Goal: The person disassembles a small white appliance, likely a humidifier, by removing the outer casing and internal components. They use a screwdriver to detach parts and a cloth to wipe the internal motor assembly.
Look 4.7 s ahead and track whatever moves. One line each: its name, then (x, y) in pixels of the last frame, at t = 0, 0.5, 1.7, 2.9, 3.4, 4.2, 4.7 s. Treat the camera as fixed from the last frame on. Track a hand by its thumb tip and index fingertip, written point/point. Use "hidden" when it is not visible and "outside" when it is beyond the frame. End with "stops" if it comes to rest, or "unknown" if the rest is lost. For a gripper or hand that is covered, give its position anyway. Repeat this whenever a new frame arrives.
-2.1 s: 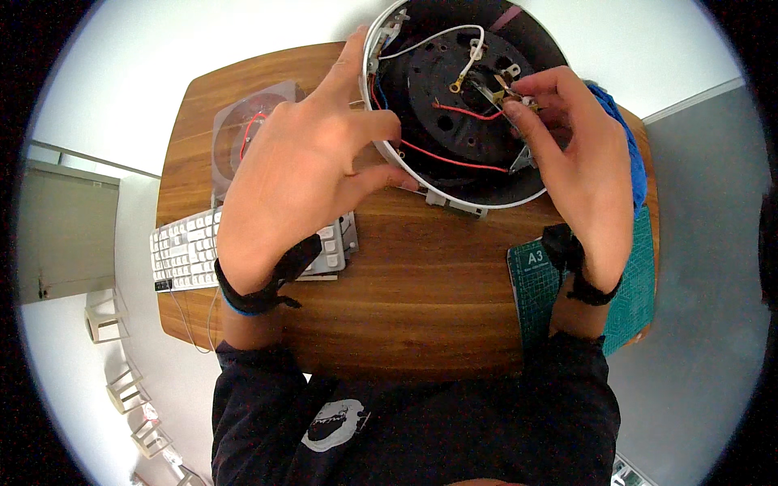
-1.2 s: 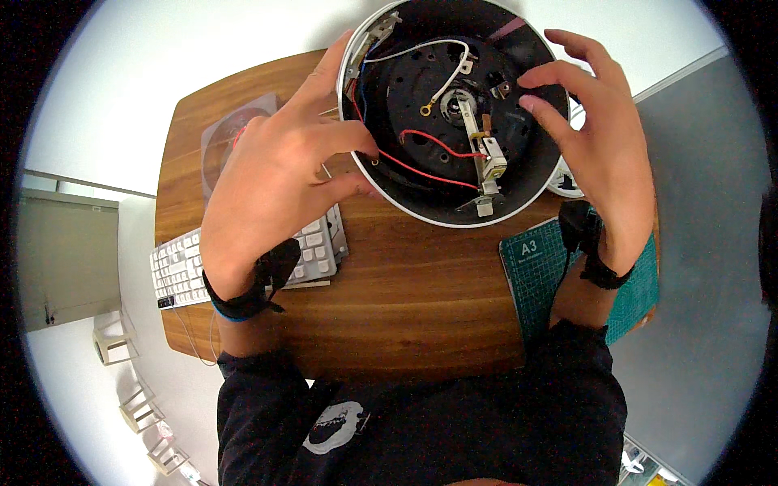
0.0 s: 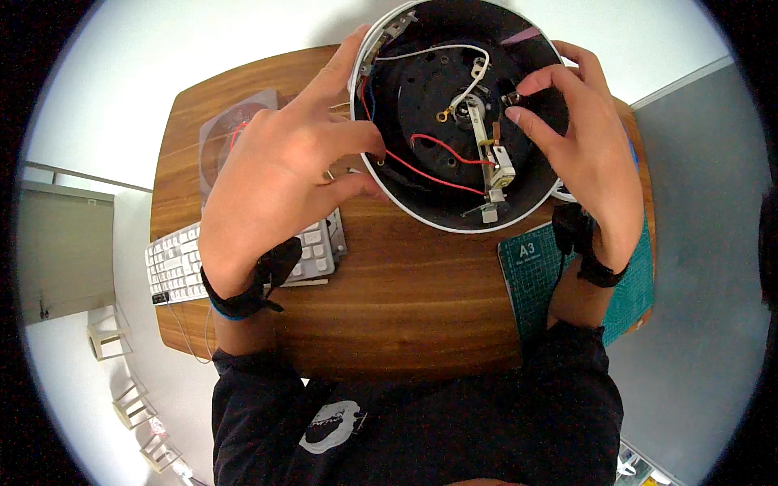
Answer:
round metal heating plate with switch lever and wire: (472, 114) (471, 120) (475, 126) (484, 140) (489, 138) (493, 142) (504, 131)
right hand: (520, 108)/(533, 84) (532, 117)/(531, 54) (529, 113)/(493, 66) (508, 156)/(490, 124) (523, 161)/(524, 105) (507, 176)/(492, 135) (532, 151)/(512, 115)

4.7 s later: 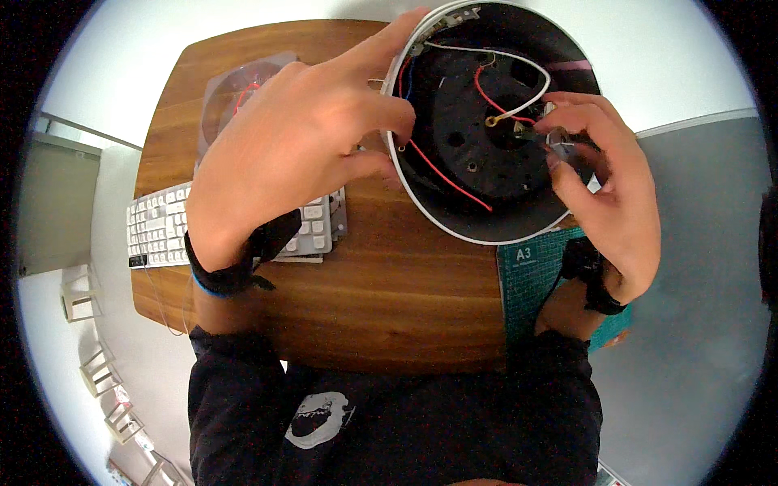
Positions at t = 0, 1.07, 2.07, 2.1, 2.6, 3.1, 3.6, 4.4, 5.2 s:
white rice cooker housing with flower print and hinged lid: (492, 122) (489, 121) (491, 123) (492, 123) (495, 123) (497, 122) (501, 117) (500, 115) (515, 119)
round metal heating plate with switch lever and wire: (535, 136) (539, 136) (526, 121) (526, 121) (522, 122) (518, 118) (517, 114) (519, 108) (542, 111)
left hand: (379, 159)/(389, 130) (383, 164)/(383, 137) (383, 162)/(399, 135) (385, 163)/(401, 136) (380, 165)/(392, 135) (380, 164)/(393, 137) (407, 174)/(410, 137) (401, 167)/(403, 108) (431, 155)/(444, 102)
right hand: (557, 160)/(546, 123) (553, 186)/(549, 147) (558, 160)/(534, 118) (558, 158)/(534, 116) (541, 143)/(531, 109) (538, 139)/(531, 110) (543, 134)/(522, 103) (549, 131)/(548, 109) (562, 148)/(561, 108)

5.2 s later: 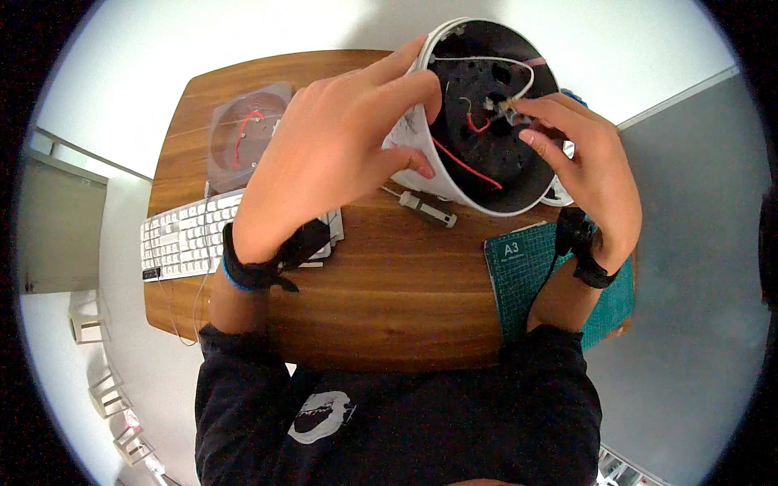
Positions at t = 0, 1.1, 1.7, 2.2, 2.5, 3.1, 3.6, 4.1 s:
white rice cooker housing with flower print and hinged lid: (472, 118) (417, 91) (411, 97) (389, 92) (394, 92) (401, 91) (390, 98) (391, 95)
round metal heating plate with switch lever and wire: (501, 109) (428, 38) (421, 51) (401, 47) (395, 34) (394, 30) (381, 36) (394, 33)
left hand: (406, 159)/(408, 112) (370, 95)/(347, 58) (360, 100)/(342, 65) (375, 140)/(391, 107) (313, 103)/(349, 61) (378, 98)/(387, 39) (350, 89)/(332, 56) (352, 71)/(342, 26)
right hand: (524, 140)/(518, 104) (538, 57)/(487, 61) (497, 74)/(461, 94) (477, 86)/(474, 64) (478, 109)/(488, 43) (473, 129)/(488, 46) (467, 153)/(457, 95) (456, 147)/(454, 122)

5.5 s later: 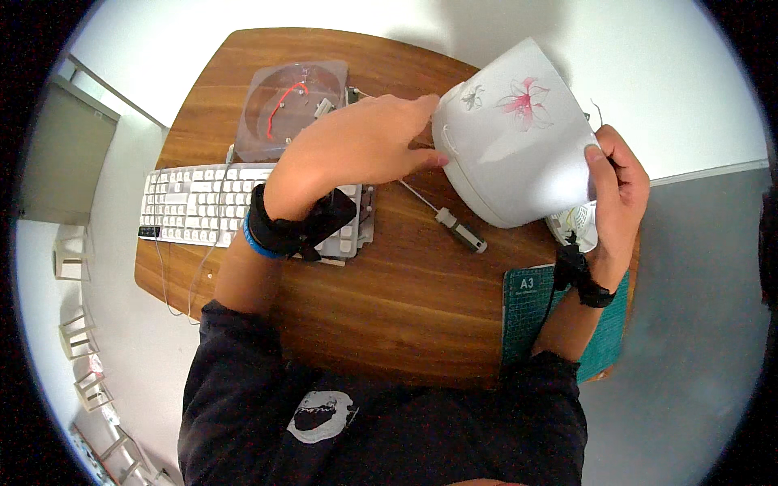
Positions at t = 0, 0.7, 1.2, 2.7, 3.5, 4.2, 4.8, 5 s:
white rice cooker housing with flower print and hinged lid: (517, 136) (522, 132) (512, 139) (532, 131) (513, 139) (583, 135) (600, 122) (590, 113)
round metal heating plate with switch lever and wire: hidden hidden hidden hidden hidden (513, 132) (513, 113) (490, 128)
left hand: (436, 157)/(434, 100) (436, 171)/(442, 98) (445, 187)/(448, 103) (446, 130)/(436, 114) (436, 121)/(422, 89) (409, 143)/(421, 92) (480, 170)/(487, 81) (488, 146)/(475, 77)
right hand: (585, 146)/(590, 160) (609, 143)/(602, 144) (599, 130)/(603, 161) (628, 121)/(606, 124) (563, 133)/(565, 139) (642, 136)/(634, 146) (663, 161)/(658, 160) (657, 179)/(655, 171)

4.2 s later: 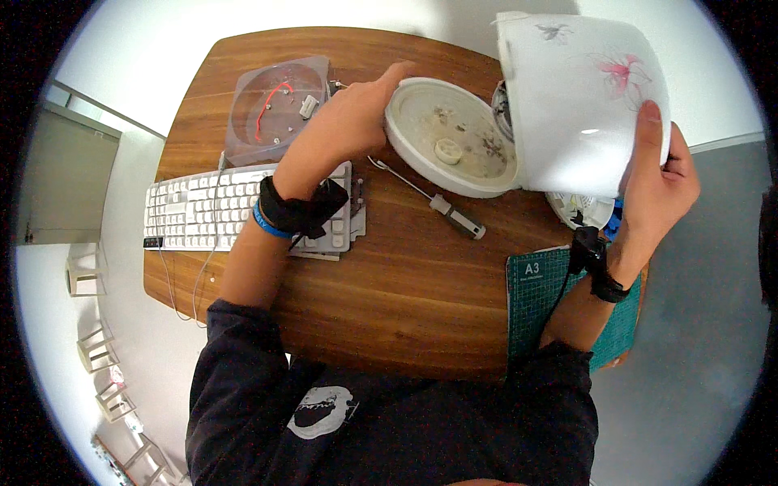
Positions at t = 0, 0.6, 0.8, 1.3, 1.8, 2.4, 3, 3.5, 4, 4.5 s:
white rice cooker housing with flower print and hinged lid: (577, 107) (594, 91) (581, 82) (552, 91) (550, 85) (468, 114) (445, 109) (450, 114) (466, 119) (469, 127)
round metal heating plate with switch lever and wire: (502, 109) (499, 89) (476, 107) (458, 129) (455, 111) (483, 106) (507, 103) (511, 112) (513, 118) (514, 131)
left hand: (398, 131)/(406, 78) (469, 153)/(468, 59) (474, 127)/(456, 57) (467, 127)/(467, 78) (438, 87)/(452, 47) (394, 114)/(402, 92) (362, 116)/(367, 77) (365, 117)/(362, 90) (373, 122)/(370, 94) (371, 124)/(370, 91)
right hand: (641, 103)/(634, 116) (667, 130)/(661, 129) (661, 149)/(659, 141) (633, 140)/(633, 137) (625, 101)/(614, 110) (527, 211)/(551, 196) (540, 134)/(542, 88) (536, 129)/(533, 75) (530, 133)/(539, 89) (536, 145)/(544, 100)

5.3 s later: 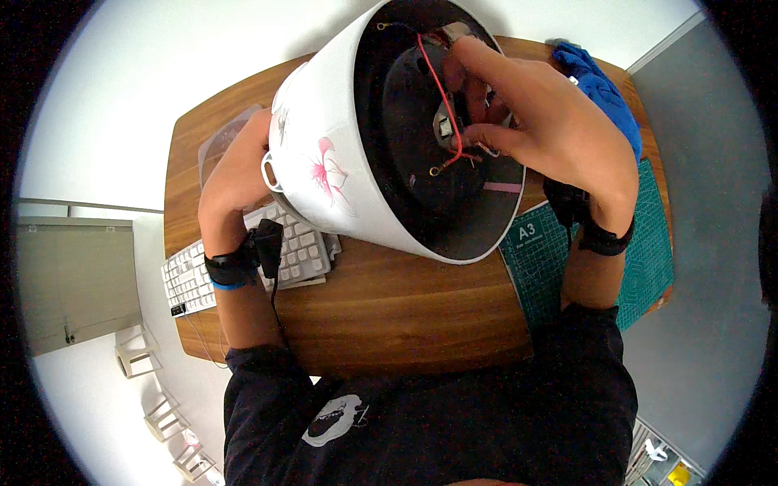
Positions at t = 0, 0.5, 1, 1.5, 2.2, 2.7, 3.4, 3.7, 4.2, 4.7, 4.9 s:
white rice cooker housing with flower print and hinged lid: (391, 134) (394, 138) (393, 139) (390, 123) (504, 90) (500, 85) (464, 67) (451, 59) (437, 52) (472, 36) (467, 36)
round metal heating plate with switch lever and wire: (447, 125) (449, 135) (448, 144) (380, 132) (296, 125) (294, 125) (300, 128) (295, 128) (298, 139) (294, 138) (297, 145)
left hand: (307, 161)/(295, 120) (312, 164)/(296, 117) (313, 168)/(295, 112) (309, 153)/(303, 119) (264, 114)/(270, 82) (266, 110)/(273, 83) (269, 114)/(275, 82) (267, 111)/(275, 82) (267, 113)/(279, 85) (263, 109)/(273, 85) (266, 114)/(276, 93)
right hand: (472, 130)/(451, 78) (470, 139)/(466, 92) (471, 140)/(472, 115) (482, 111)/(469, 98) (554, 121)/(542, 76) (586, 89)/(573, 13) (524, 133)/(506, 7) (519, 123)/(489, 9) (514, 104)/(469, 3) (526, 88)/outside (523, 88)/outside

